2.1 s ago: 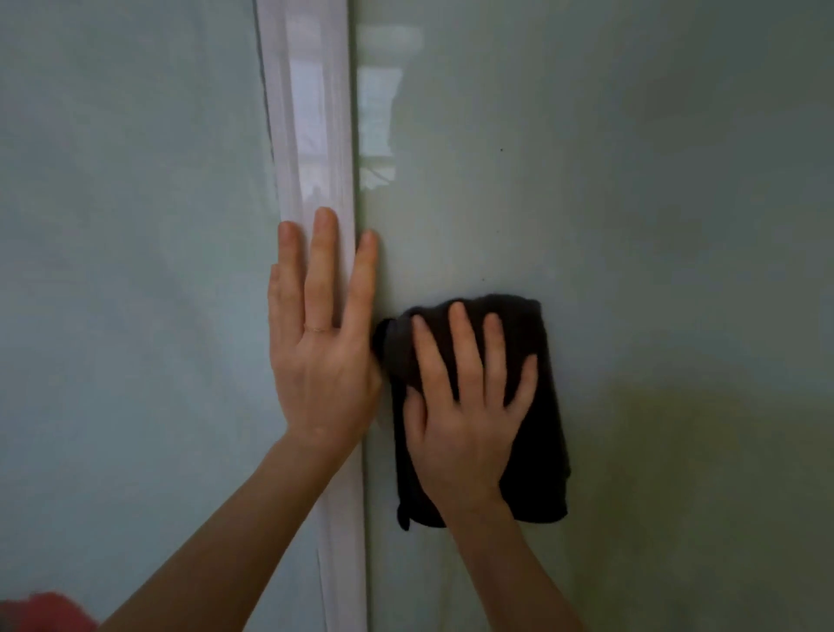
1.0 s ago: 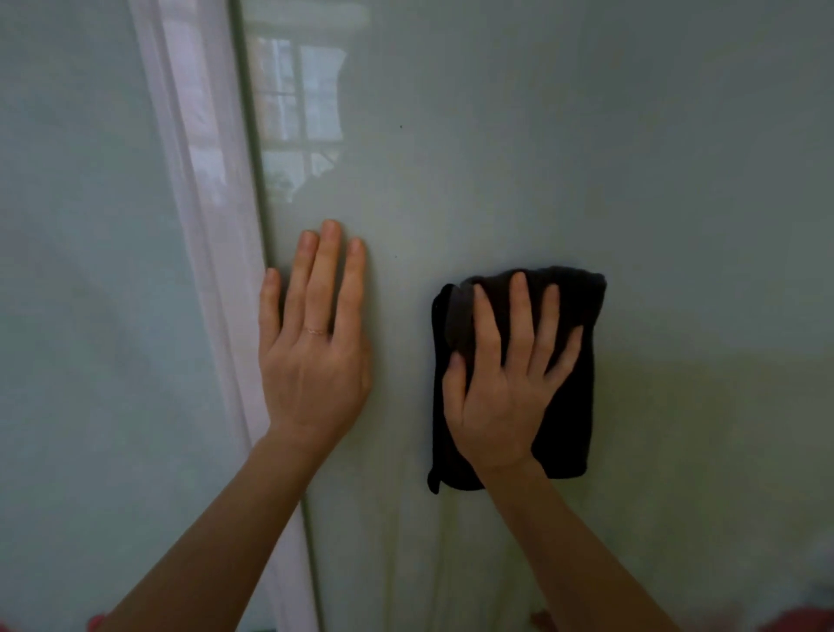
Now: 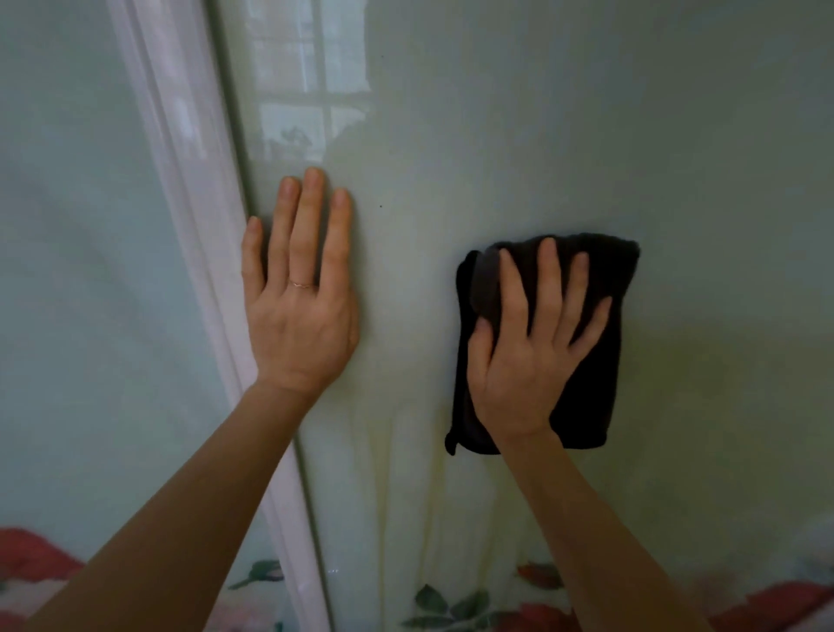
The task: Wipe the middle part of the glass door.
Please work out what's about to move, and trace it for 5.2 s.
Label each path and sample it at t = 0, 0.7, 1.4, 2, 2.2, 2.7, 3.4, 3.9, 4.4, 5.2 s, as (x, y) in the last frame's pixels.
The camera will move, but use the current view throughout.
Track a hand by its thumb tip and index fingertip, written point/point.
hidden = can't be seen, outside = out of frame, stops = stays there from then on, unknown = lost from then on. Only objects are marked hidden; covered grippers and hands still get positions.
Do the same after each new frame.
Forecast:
dark gray cleaning cloth: (542, 343) (539, 348) (693, 371) (721, 371) (745, 372) (754, 372) (818, 357) outside outside outside
left hand: (307, 262)/(323, 184) (315, 262)/(321, 184) (489, 296)/(529, 231) (602, 297)/(655, 243) (613, 297)/(664, 236) (658, 288)/(701, 227) (709, 307)/(739, 243) (738, 303)/(773, 244) (808, 319)/outside (812, 319)/outside
right hand: (493, 303)/(516, 251) (485, 306)/(517, 250) (640, 323)/(690, 273) (669, 322)/(724, 269) (690, 322)/(743, 269) (701, 321)/(766, 269) (786, 313)/outside outside outside outside

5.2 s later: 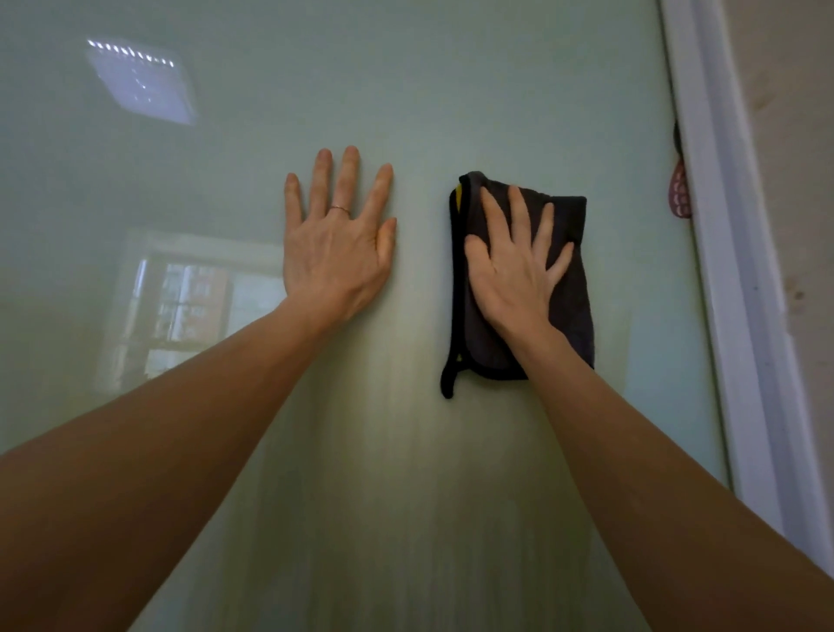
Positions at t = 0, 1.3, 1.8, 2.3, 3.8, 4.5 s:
dark gray cleaning cloth: (521, 283) (570, 301) (578, 314) (636, 323) (611, 378) (601, 408)
left hand: (388, 213)/(379, 157) (387, 218)/(391, 168) (488, 240)/(493, 190) (523, 248)/(525, 200) stops
right hand: (474, 238)/(486, 188) (514, 261)/(533, 213) (526, 273)/(541, 222) (584, 284)/(600, 236) (561, 326)/(588, 281) (553, 358)/(566, 312)

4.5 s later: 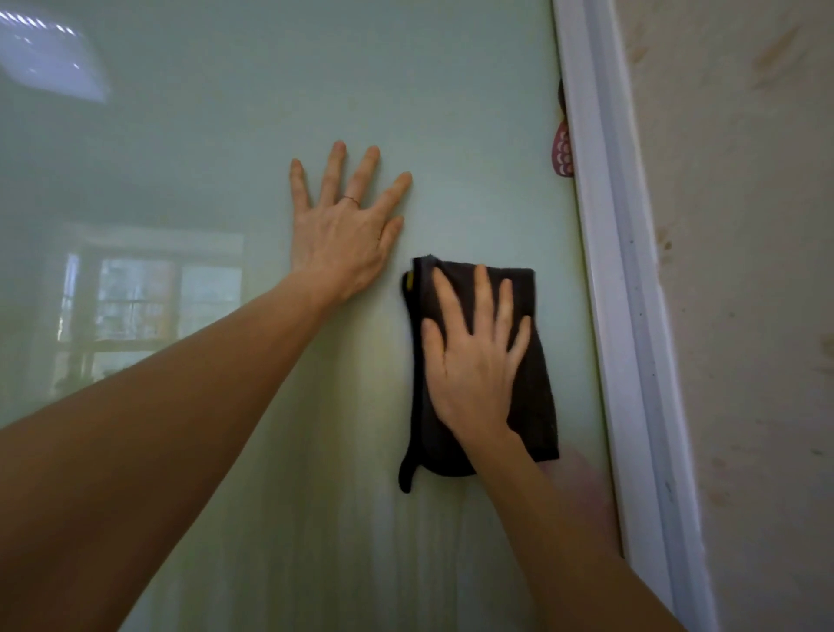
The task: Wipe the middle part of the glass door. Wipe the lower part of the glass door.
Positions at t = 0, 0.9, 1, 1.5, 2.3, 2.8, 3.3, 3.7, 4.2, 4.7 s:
dark gray cleaning cloth: (480, 367) (487, 338) (452, 346) (369, 346) (383, 391) (419, 418) (463, 394) (416, 375) (336, 359) (281, 353)
left hand: (398, 211)/(401, 164) (390, 209)/(402, 168) (381, 212)/(398, 167) (275, 202)/(303, 145) (261, 208)/(268, 153) (261, 209)/(271, 156) (262, 210)/(271, 160) (257, 203)/(274, 159) (250, 204)/(264, 149) (159, 197)/(180, 136)
right hand: (432, 321)/(446, 274) (441, 289)/(469, 246) (402, 292)/(430, 247) (301, 307)/(308, 256) (323, 345)/(339, 289) (367, 373)/(384, 318) (416, 342)/(445, 296) (361, 323)/(392, 274) (269, 313)/(291, 258) (202, 309)/(228, 250)

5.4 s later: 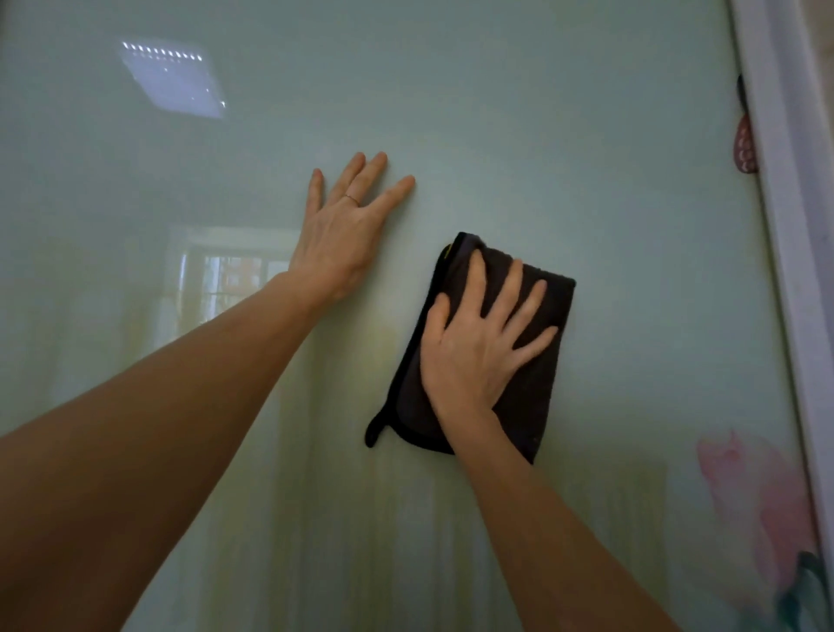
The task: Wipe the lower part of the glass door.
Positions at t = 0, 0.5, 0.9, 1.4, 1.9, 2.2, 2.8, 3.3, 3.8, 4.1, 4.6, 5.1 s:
dark gray cleaning cloth: (485, 353) (450, 353) (436, 349) (387, 360) (381, 331) (385, 306) (303, 316) (296, 327) (337, 346) (313, 376) (248, 355) (174, 324)
left hand: (362, 210)/(402, 164) (361, 208)/(367, 156) (363, 208)/(362, 160) (306, 183)/(318, 150) (269, 183)/(277, 135) (203, 206)/(212, 158) (156, 231)/(164, 182) (152, 241)/(164, 193) (152, 240)/(162, 193) (149, 251)/(155, 202) (99, 288)/(104, 236) (14, 322)/(6, 264)
right hand: (443, 300)/(476, 262) (399, 311)/(428, 259) (389, 301)/(420, 254) (321, 321)/(328, 267) (317, 291)/(328, 239) (326, 256)/(360, 209) (238, 269)/(270, 218) (233, 282)/(255, 232) (283, 297)/(314, 249) (249, 343)/(255, 283) (170, 327)/(169, 272) (81, 294)/(89, 240)

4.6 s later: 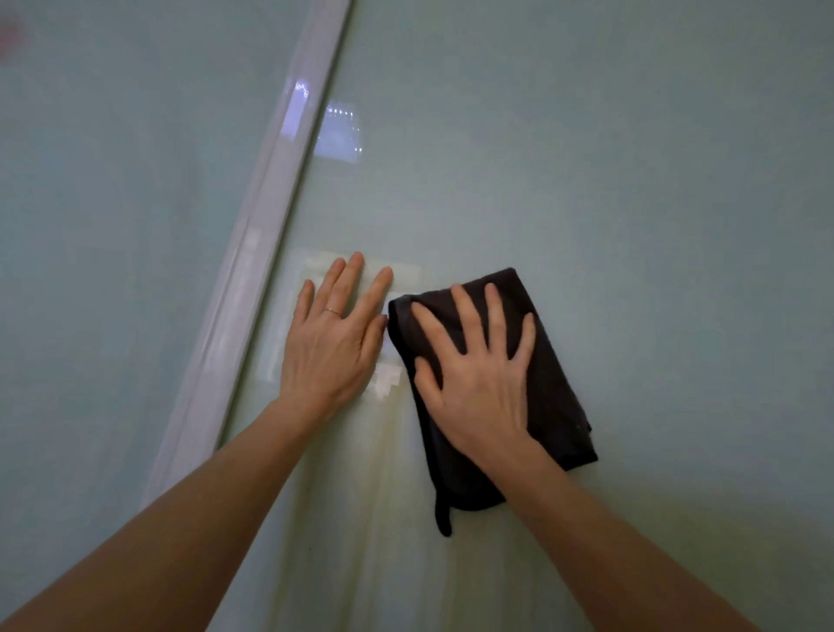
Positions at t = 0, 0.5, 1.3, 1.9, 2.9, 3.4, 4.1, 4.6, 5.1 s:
dark gray cleaning cloth: (487, 388) (424, 350) (382, 358) (366, 422) (340, 427) (310, 404) (287, 466) (266, 536) (322, 474)
left hand: (379, 312)/(380, 270) (317, 331)/(313, 285) (291, 342)/(272, 296) (263, 376)/(256, 328) (219, 397)/(218, 341) (213, 407)/(191, 348) (165, 456)/(167, 402) (152, 468)/(146, 417) (215, 460)/(204, 406)
right hand: (426, 353)/(428, 305) (365, 316)/(369, 272) (320, 333)/(316, 294) (297, 393)/(299, 344) (276, 404)/(269, 357) (243, 386)/(230, 339) (234, 451)/(200, 409) (185, 521)/(178, 468) (248, 436)/(265, 375)

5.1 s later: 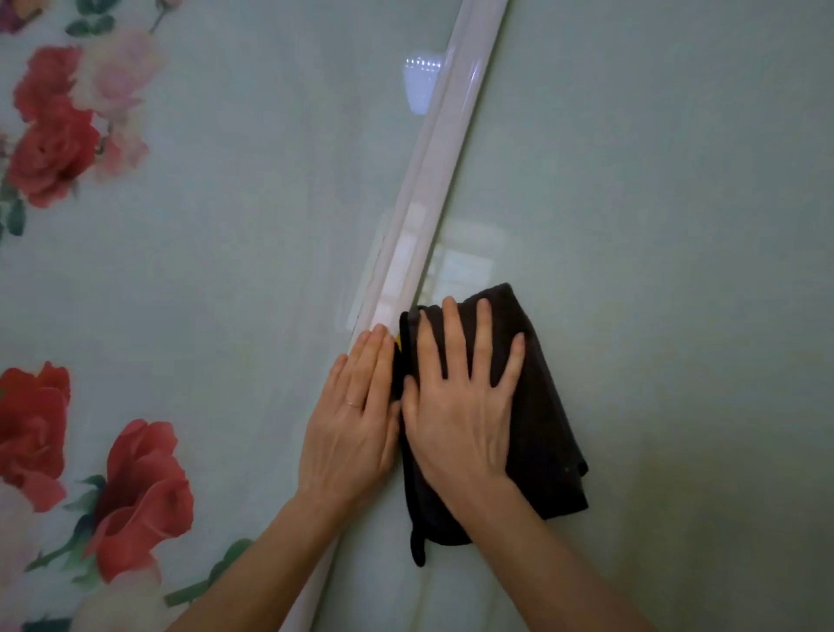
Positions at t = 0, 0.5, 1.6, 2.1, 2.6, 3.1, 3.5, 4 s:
dark gray cleaning cloth: (489, 417) (513, 439) (511, 450) (512, 450) (497, 449) (548, 483) (655, 521) (629, 516)
left hand: (388, 387)/(380, 336) (387, 389)/(381, 336) (385, 390)/(394, 341) (413, 403)/(413, 353) (408, 402)/(413, 352) (412, 403)/(414, 351) (415, 409)/(412, 351) (432, 412)/(417, 351)
right hand: (417, 370)/(434, 313) (447, 387)/(475, 328) (455, 393)/(473, 339) (457, 396)/(475, 342) (448, 389)/(450, 368) (479, 425)/(506, 384) (578, 453)/(610, 408) (556, 462)/(571, 411)

